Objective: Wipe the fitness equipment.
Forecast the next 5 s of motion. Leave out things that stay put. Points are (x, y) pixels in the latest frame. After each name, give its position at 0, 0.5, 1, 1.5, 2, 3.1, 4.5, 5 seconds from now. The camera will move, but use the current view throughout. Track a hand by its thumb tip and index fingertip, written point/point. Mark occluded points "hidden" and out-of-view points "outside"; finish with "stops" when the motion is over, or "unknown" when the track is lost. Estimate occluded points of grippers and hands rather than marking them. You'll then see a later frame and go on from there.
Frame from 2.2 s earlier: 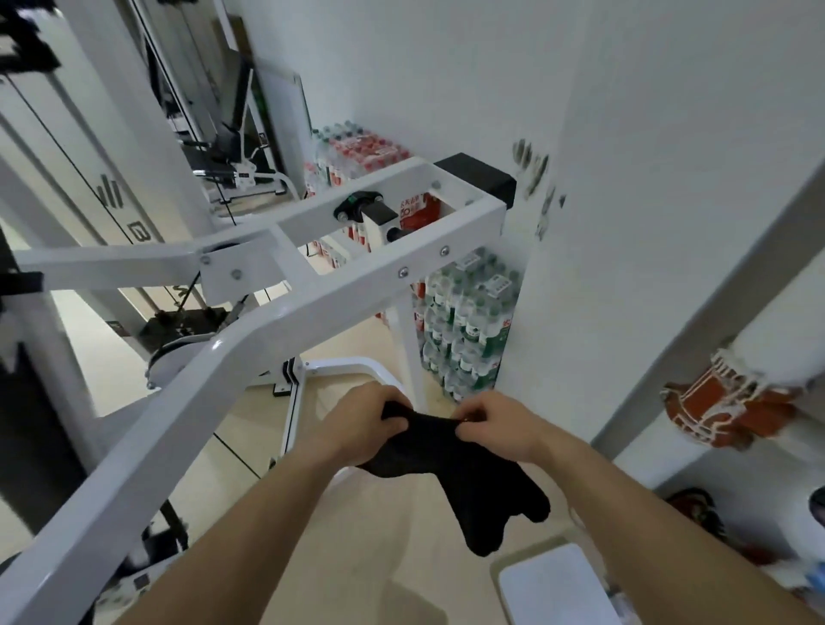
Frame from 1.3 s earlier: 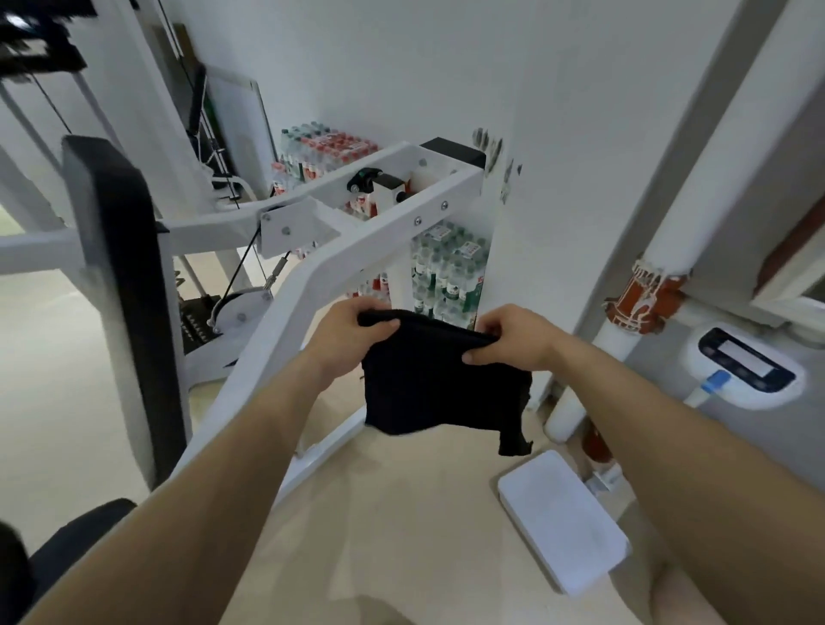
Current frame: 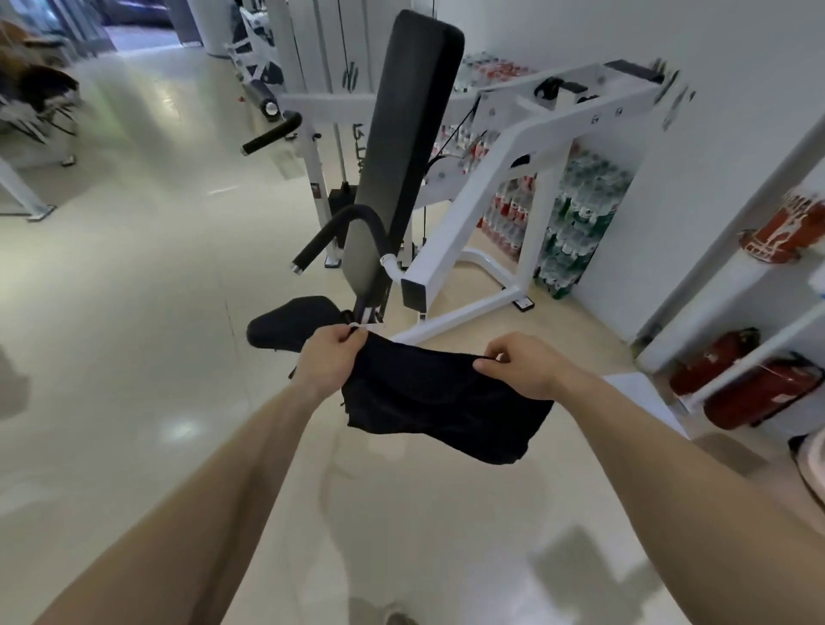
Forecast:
black towel: (441, 401) (323, 496) (149, 480) (85, 383) (93, 268) (208, 200) (259, 252) (329, 288)
left hand: (364, 327)/(356, 355) (225, 420)/(231, 441) (85, 427)/(92, 436) (76, 346)/(91, 349) (92, 244)/(105, 243) (212, 195)/(217, 198) (262, 255)/(269, 257) (335, 288)/(337, 292)
right hand: (474, 363)/(486, 375) (368, 452)/(382, 461) (200, 424)/(221, 441) (114, 338)/(122, 339) (120, 246)/(121, 236) (204, 204)/(204, 202) (259, 260)/(259, 261) (325, 292)/(327, 297)

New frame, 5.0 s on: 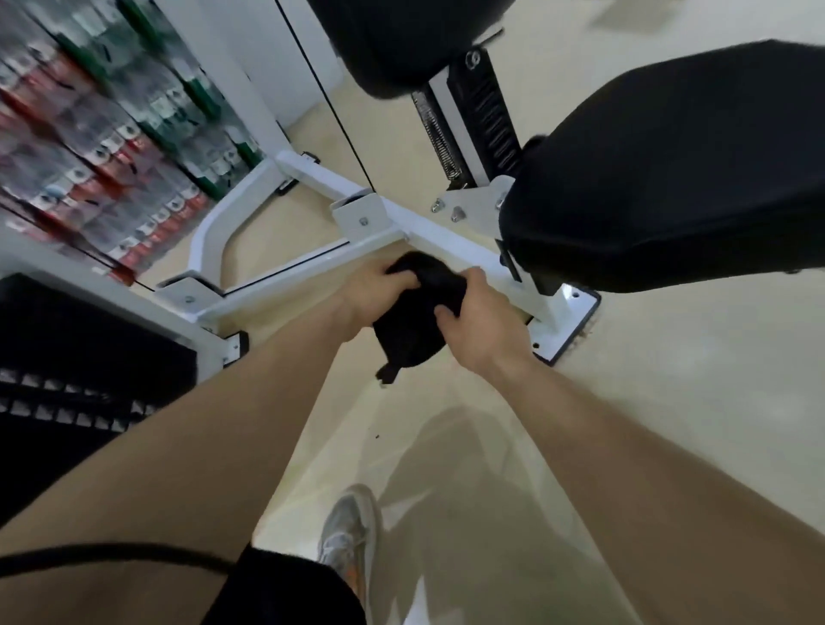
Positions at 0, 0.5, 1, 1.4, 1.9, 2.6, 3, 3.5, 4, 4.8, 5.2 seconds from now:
black towel: (415, 313) (434, 200) (433, 202) (441, 204) (467, 232) (480, 256) (463, 224) (467, 203) (471, 211) (486, 227) (482, 256)
left hand: (414, 281)/(423, 277) (444, 199)/(444, 210) (449, 204)/(438, 231) (453, 203)/(457, 200) (501, 223)/(484, 199) (524, 260)/(533, 228) (481, 223)/(483, 215) (504, 232)/(508, 188) (503, 245)/(523, 213) (512, 267)/(518, 239) (513, 270)/(519, 261)
right hand: (443, 303)/(459, 288) (486, 302)/(491, 287) (480, 295)/(477, 289) (492, 303)/(484, 309) (541, 321)/(525, 323) (541, 324)/(538, 333) (531, 331)/(520, 324) (520, 326)/(511, 320) (531, 319)/(524, 313) (526, 320)/(523, 321) (541, 319)/(535, 309)

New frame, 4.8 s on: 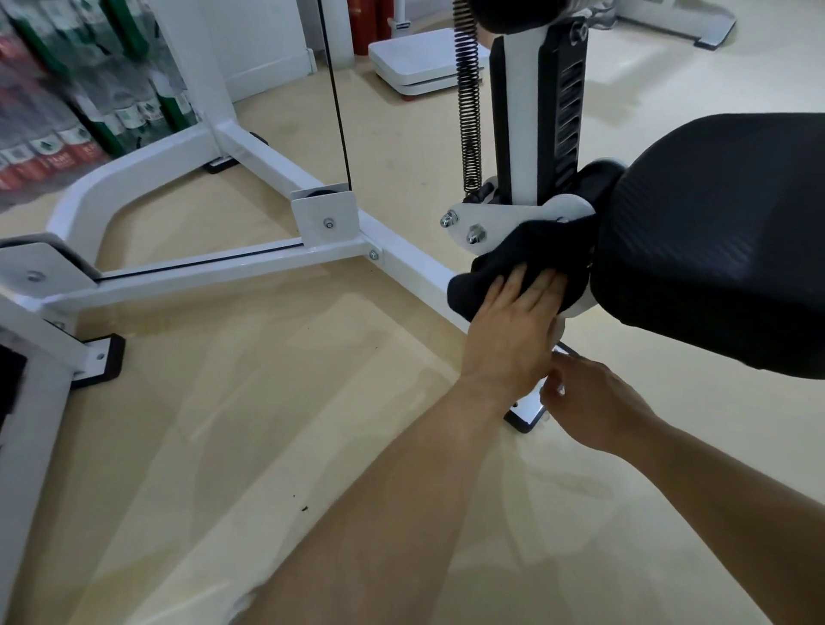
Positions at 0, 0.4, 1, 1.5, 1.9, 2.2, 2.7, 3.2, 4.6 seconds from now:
black towel: (522, 255) (503, 290) (508, 404) (529, 310) (531, 335) (527, 370) (536, 366) (483, 274) (527, 204)
left hand: (555, 311)/(557, 277) (545, 315)/(547, 305) (512, 368)/(503, 364) (524, 290)/(509, 295) (521, 316)/(512, 329) (516, 358)/(509, 360) (523, 345)/(514, 347) (454, 263)/(450, 265) (532, 210)/(530, 198)
right hand: (548, 379)/(542, 380) (565, 381)/(553, 366) (530, 394)/(517, 364) (563, 389)/(550, 367) (557, 378)/(548, 358) (559, 395)/(554, 376) (560, 408)/(557, 389) (544, 395)/(534, 372) (558, 376)/(554, 351)

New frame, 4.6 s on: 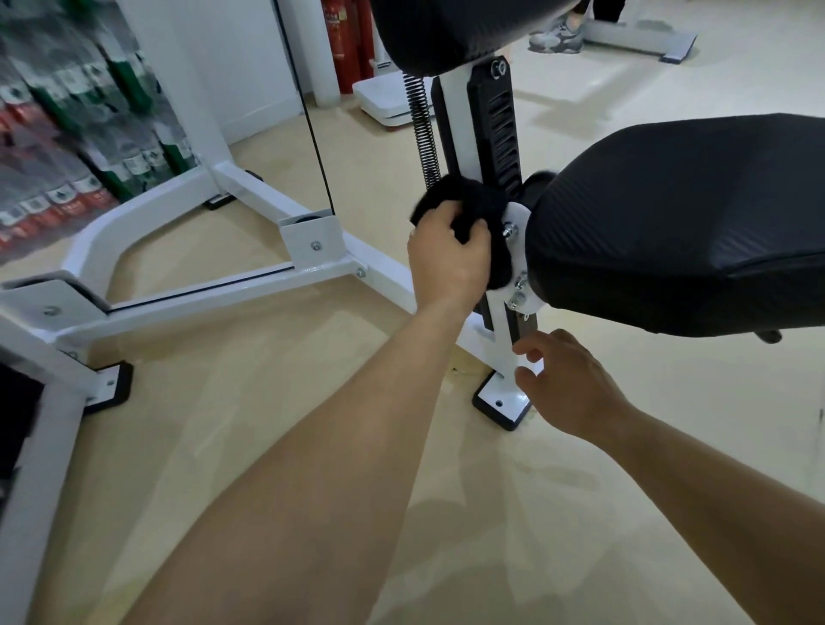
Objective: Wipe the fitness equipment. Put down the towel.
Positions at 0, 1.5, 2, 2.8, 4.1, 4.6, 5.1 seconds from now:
black towel: (472, 213) (488, 521) hidden hidden hidden hidden hidden
left hand: (476, 218)/(475, 208) (454, 518)/(466, 513) unknown
right hand: (518, 364)/(514, 342) (552, 518)/(544, 463) unknown

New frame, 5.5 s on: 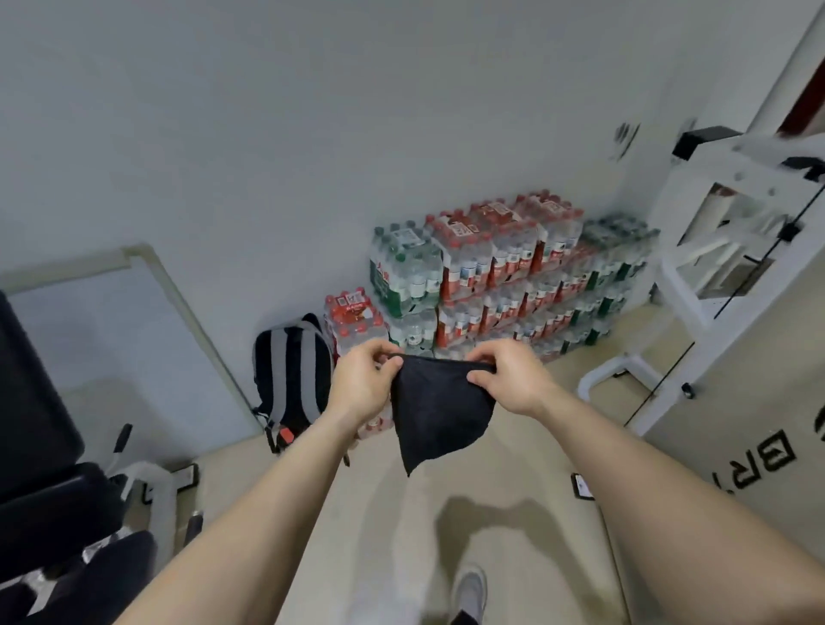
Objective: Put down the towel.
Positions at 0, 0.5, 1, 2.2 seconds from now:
black towel: (438, 407) (476, 255) (465, 214) (456, 211)
left hand: (399, 356)/(402, 356) (447, 230)/(447, 232) (439, 195)/(440, 196) (446, 212)/(443, 214)
right hand: (471, 373)/(464, 369) (496, 233)/(501, 234) (477, 184)/(481, 185) (476, 208)/(472, 211)

